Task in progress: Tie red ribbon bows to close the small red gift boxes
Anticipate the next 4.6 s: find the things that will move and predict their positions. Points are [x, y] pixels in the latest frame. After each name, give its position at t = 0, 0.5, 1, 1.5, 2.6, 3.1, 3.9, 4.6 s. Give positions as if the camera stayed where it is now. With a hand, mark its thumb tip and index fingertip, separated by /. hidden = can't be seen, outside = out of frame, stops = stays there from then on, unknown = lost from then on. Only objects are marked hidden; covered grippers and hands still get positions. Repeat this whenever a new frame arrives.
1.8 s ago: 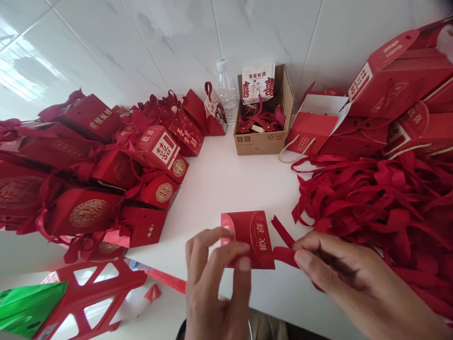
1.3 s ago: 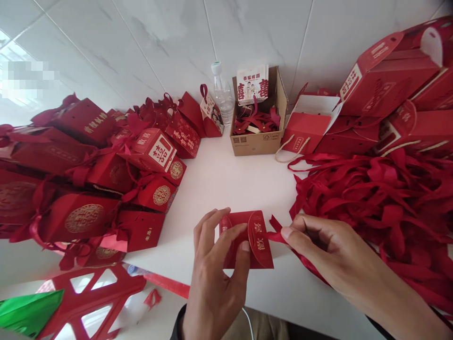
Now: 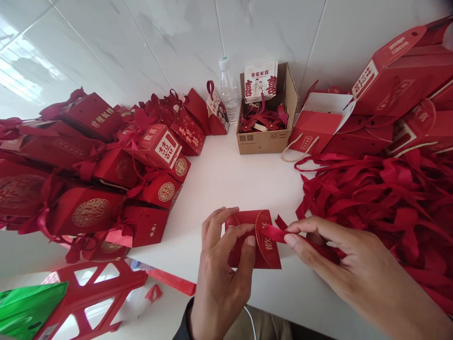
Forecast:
red satin ribbon: [276, 232] [277, 235] [276, 237] [274, 236] [245, 251] [241, 237] [230, 235] [252, 240]
left hand: [243, 237]/[257, 229] [247, 233]/[259, 226] [249, 235]/[260, 232] [250, 234]/[258, 237] [231, 255]/[236, 257] [223, 249]/[217, 231] [198, 230]/[202, 239] [185, 260]/[194, 270]
right hand: [285, 233]/[283, 239] [286, 236]/[284, 242] [283, 235]/[283, 242] [282, 231]/[281, 239] [252, 241]/[247, 247] [242, 230]/[239, 239] [258, 239]/[258, 210] [289, 245]/[290, 248]

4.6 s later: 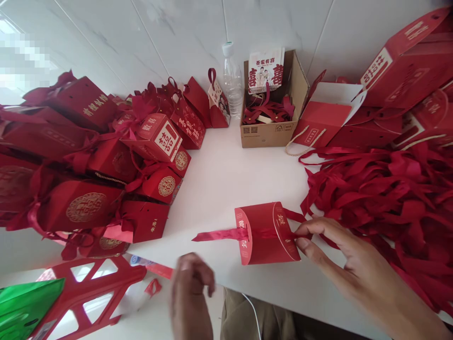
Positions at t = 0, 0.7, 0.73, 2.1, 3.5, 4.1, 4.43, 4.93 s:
red satin ribbon: [258, 233] [280, 227] [280, 226] [234, 217] [268, 222] [271, 219] [270, 220] [267, 224]
left hand: [189, 255]/[198, 264] [246, 223]/[250, 220] [246, 223]/[250, 220] [259, 215]/[269, 227] [258, 222]/[269, 220] [261, 226]/[267, 217] [258, 227]/[267, 223] [249, 230]/[257, 226]
right hand: [298, 238]/[297, 241] [307, 226]/[298, 219] [308, 225]/[299, 219] [265, 225]/[240, 206] [282, 214]/[279, 223] [288, 211]/[282, 213] [278, 216]/[269, 210] [307, 212]/[301, 212]

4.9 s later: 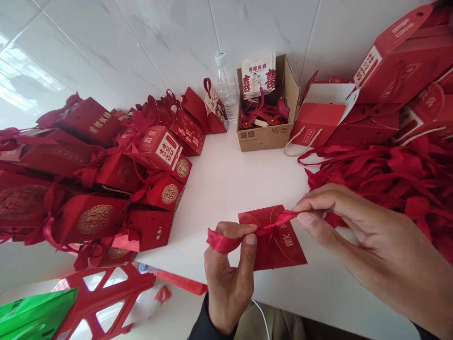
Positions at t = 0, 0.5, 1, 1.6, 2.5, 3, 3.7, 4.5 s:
red satin ribbon: [265, 230] [266, 233] [266, 233] [270, 235] [270, 233] [271, 235] [273, 234] [275, 231]
left hand: [248, 235]/[256, 231] [216, 241]/[215, 228] [246, 255]/[239, 238] [239, 244]/[237, 250] [267, 255]/[265, 246] [259, 244]/[266, 242] [260, 243]/[271, 248] [258, 238]/[269, 244]
right hand: [302, 216]/[297, 217] [318, 220]/[320, 225] [300, 230]/[291, 211] [297, 230]/[291, 227] [282, 232]/[278, 228] [287, 234]/[286, 235] [289, 234]/[285, 233] [289, 228]/[283, 216]

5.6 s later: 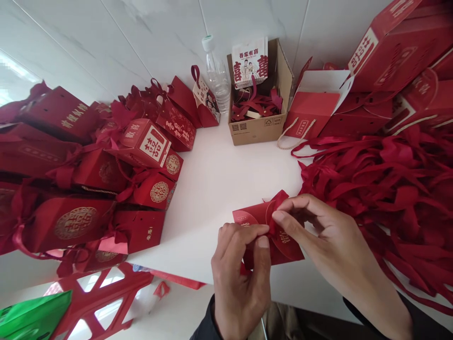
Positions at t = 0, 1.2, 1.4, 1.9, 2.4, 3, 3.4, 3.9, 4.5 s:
left hand: [257, 238]/[269, 231] [260, 242]/[261, 223] [255, 254]/[254, 244] [249, 253]/[255, 261] [246, 248]/[249, 258] [226, 246]/[226, 256] [224, 244]/[224, 254] [235, 241]/[232, 250] [228, 238]/[222, 257]
right hand: [274, 212]/[277, 216] [277, 222]/[284, 238] [282, 222]/[283, 232] [284, 222]/[284, 226] [285, 222]/[284, 226] [291, 221]/[289, 223] [292, 217]/[291, 216] [288, 217]/[289, 222] [290, 213]/[289, 219]

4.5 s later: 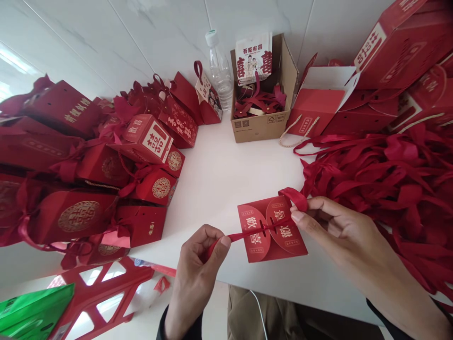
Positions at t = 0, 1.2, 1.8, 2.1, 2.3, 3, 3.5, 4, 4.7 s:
small red gift box with rounded flaps: [272, 229] [272, 230] [272, 232] [278, 241] [279, 243] [278, 240] [275, 243] [276, 239] [279, 239]
red satin ribbon: [268, 228] [268, 225] [268, 231] [272, 232] [275, 230] [276, 235] [271, 235] [272, 234] [276, 234]
left hand: [229, 233]/[223, 252] [260, 235]/[243, 219] [233, 235]/[241, 230] [234, 223]/[239, 218] [232, 210]/[238, 200] [206, 190]/[190, 172] [255, 244]/[266, 245] [259, 242]/[267, 242] [256, 241]/[261, 245]
right hand: [292, 210]/[291, 216] [283, 221]/[281, 196] [274, 206]/[274, 196] [281, 211]/[277, 206] [288, 208]/[279, 206] [307, 183]/[305, 155] [284, 234]/[277, 236] [287, 232]/[284, 239] [295, 231]/[283, 221]

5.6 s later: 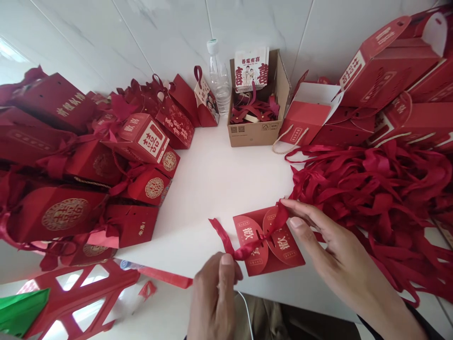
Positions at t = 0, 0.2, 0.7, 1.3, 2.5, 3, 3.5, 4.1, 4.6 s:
small red gift box with rounded flaps: [268, 240] [267, 240] [271, 254] [276, 264] [266, 240] [266, 241] [267, 241] [267, 226] [266, 282]
red satin ribbon: [263, 239] [261, 237] [249, 209] [252, 215] [263, 234] [263, 236] [263, 236] [261, 221] [255, 248]
left hand: [225, 257]/[233, 277] [223, 252]/[223, 237] [229, 195]/[233, 185] [235, 184]/[232, 156] [247, 245]/[250, 243] [245, 243]/[248, 244] [234, 244]/[239, 251] [223, 234]/[233, 225] [247, 217]/[251, 219]
right hand: [289, 216]/[279, 203] [285, 207]/[272, 196] [262, 209]/[258, 196] [276, 190]/[261, 159] [274, 232]/[270, 237] [280, 227]/[272, 224] [283, 223]/[281, 230] [278, 205]/[272, 199] [263, 222]/[263, 220]

